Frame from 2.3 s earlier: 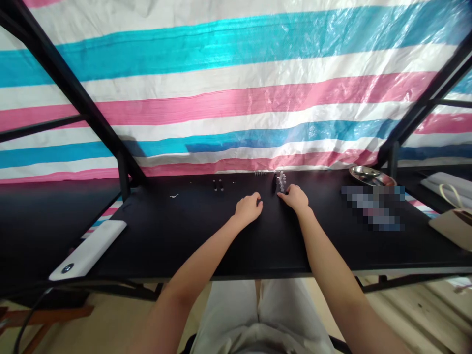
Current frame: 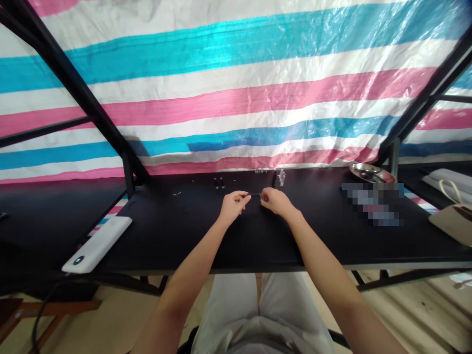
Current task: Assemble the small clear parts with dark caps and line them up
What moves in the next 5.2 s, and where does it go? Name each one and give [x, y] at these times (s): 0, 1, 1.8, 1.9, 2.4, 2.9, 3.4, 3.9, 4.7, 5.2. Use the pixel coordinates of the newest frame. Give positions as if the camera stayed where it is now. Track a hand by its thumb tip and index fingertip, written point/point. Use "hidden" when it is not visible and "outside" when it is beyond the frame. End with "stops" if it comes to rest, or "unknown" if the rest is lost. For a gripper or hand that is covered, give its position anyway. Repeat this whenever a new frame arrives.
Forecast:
small dark cap tube: [252, 195] [249, 195] [251, 193] [251, 193] [252, 193] [252, 193] [252, 193] [250, 199] [249, 195] [242, 190]
small clear plastic part: [260, 196] [255, 195] [257, 192] [257, 192] [257, 192] [255, 192] [255, 192] [252, 200] [249, 199] [242, 193]
left hand: [251, 197]/[249, 196] [250, 199]/[249, 196] [248, 196]/[248, 194] [248, 196]/[248, 194] [248, 196]/[248, 194] [248, 196]/[248, 194] [248, 196]/[247, 194] [247, 194]/[246, 193] [233, 202]/[231, 205] [237, 205]/[233, 207]
right hand: [263, 200]/[262, 200] [258, 197]/[257, 195] [260, 194]/[259, 191] [260, 194]/[259, 192] [260, 194]/[257, 191] [258, 195]/[255, 190] [258, 196]/[254, 190] [250, 202]/[250, 200] [249, 199]/[251, 200] [242, 194]/[244, 195]

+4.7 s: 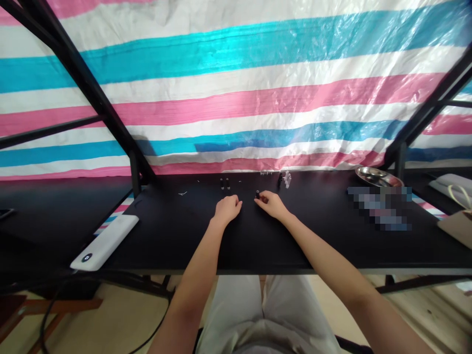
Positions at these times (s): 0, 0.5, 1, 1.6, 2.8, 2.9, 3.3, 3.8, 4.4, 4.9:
small dark cap tube: [257, 196] [250, 191] [238, 184] stops
small clear plastic part: [257, 200] [249, 193] [237, 187] stops
left hand: [241, 203]/[238, 206] [244, 205]/[240, 208] [245, 207]/[241, 207] [246, 207]/[241, 207] [247, 207]/[242, 207] [247, 206]/[242, 207] [248, 206]/[243, 208] [248, 206]/[243, 208] [254, 206]/[249, 210] [276, 195]/[278, 178]
right hand: [256, 200]/[258, 201] [249, 194]/[251, 196] [236, 188]/[239, 190] [233, 188]/[237, 189] [250, 199]/[251, 197] [256, 201]/[256, 199] [284, 200]/[282, 199] [288, 190]/[293, 188] [286, 187]/[289, 187] [288, 188]/[289, 189]

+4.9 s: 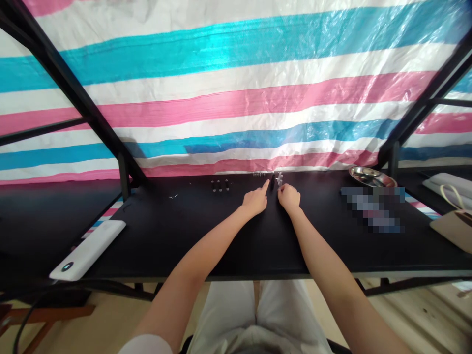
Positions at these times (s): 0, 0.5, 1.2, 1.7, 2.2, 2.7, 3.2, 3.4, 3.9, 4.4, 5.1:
small dark cap tube: [271, 184] [272, 184] [242, 192] [246, 195] [250, 197] [252, 199] [249, 197] [251, 197] [249, 199] [249, 202] [249, 195]
small clear plastic part: [280, 188] [281, 189] [268, 190] [256, 196] [258, 199] [256, 199] [254, 197] [253, 197] [252, 199] [250, 204] [248, 199]
left hand: [267, 198]/[269, 181] [271, 188]/[274, 181] [243, 193]/[241, 193] [245, 196]/[244, 195] [250, 199]/[249, 196] [251, 201]/[251, 197] [246, 197]/[248, 198] [249, 198]/[249, 201] [246, 197]/[249, 195] [248, 199]/[249, 197] [224, 188]/[230, 191]
right hand: [280, 190]/[281, 190] [280, 191]/[281, 191] [270, 196]/[270, 196] [260, 201]/[261, 201] [261, 202]/[261, 202] [260, 202]/[260, 202] [258, 199]/[256, 198] [256, 201]/[255, 198] [253, 203]/[253, 201] [248, 208]/[249, 209] [247, 200]/[253, 201]

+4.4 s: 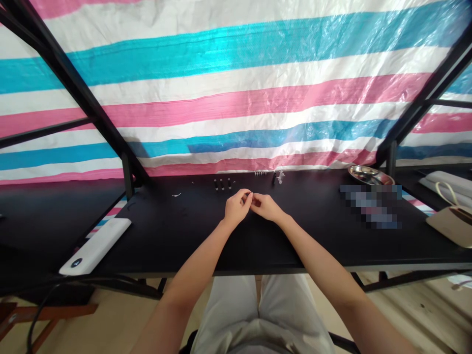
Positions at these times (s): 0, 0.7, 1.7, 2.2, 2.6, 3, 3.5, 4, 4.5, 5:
small dark cap tube: [252, 199] [252, 193] [236, 182] stops
small clear plastic part: [253, 201] [251, 197] [236, 186] stops
small clear plastic part: hidden hidden hidden hidden hidden hidden [280, 182] [284, 188] [286, 192] [286, 193]
left hand: [251, 196]/[251, 195] [228, 185]/[233, 189] [226, 189]/[229, 190] [227, 188]/[230, 191] [229, 189]/[232, 191] [232, 190]/[234, 192] [231, 190]/[234, 192] [232, 188]/[236, 192] [260, 203]/[260, 208] [276, 195]/[277, 184]
right hand: [250, 205]/[251, 206] [249, 197]/[255, 198] [235, 187]/[237, 187] [237, 191]/[239, 189] [268, 197]/[266, 196] [281, 186]/[285, 185] [280, 184]/[281, 184] [284, 190]/[285, 191] [287, 194]/[288, 195] [287, 194]/[288, 194]

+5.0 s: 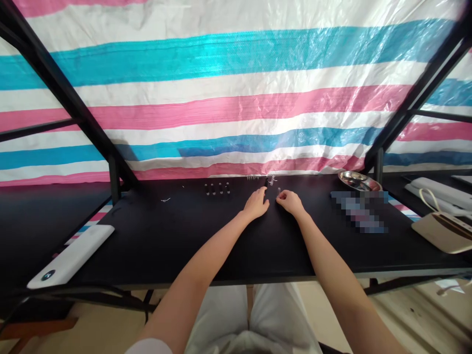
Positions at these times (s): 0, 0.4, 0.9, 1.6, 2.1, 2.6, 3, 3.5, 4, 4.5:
small dark cap tube: hidden [268, 181] [267, 183] [262, 197] [248, 204] [248, 204] [250, 205] stops
small clear plastic part: [277, 199] [278, 198] [277, 199] [277, 198] [266, 196] [257, 205] stops
left hand: [267, 201]/[268, 190] [267, 193]/[269, 177] [267, 188]/[269, 186] [262, 199]/[262, 198] [246, 203]/[243, 202] [245, 202]/[243, 202] [247, 204]/[245, 203] [247, 207]/[246, 206] [250, 211]/[253, 210] [248, 208]/[249, 205]
right hand: [278, 200]/[279, 200] [278, 199]/[279, 199] [278, 199]/[279, 199] [278, 199]/[279, 200] [269, 202]/[269, 201] [261, 209]/[262, 209] [263, 210]/[263, 210] [261, 210]/[262, 211] [259, 210]/[259, 211] [255, 210]/[255, 208]

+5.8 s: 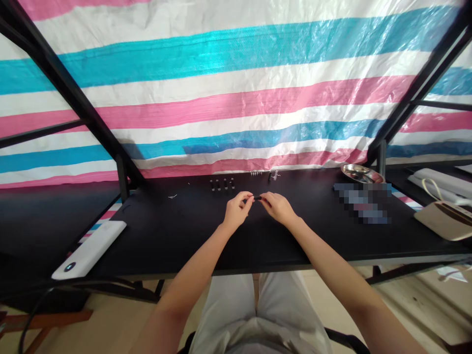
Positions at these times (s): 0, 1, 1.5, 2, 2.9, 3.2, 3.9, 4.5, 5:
small dark cap tube: [257, 198] [253, 203] [252, 200] [246, 189] [237, 181] stops
small clear plastic part: [260, 198] [256, 203] [254, 201] [246, 193] [236, 185] stops
left hand: [252, 199]/[252, 197] [250, 200]/[251, 200] [251, 200]/[251, 199] [244, 194]/[243, 192] [228, 191]/[229, 191] stops
right hand: [262, 201]/[260, 200] [257, 207]/[255, 203] [258, 204]/[255, 200] [248, 195]/[250, 194] [238, 187]/[241, 188] [238, 188]/[241, 188] [250, 191]/[250, 189] [277, 175]/[278, 173] [275, 173]/[274, 172]

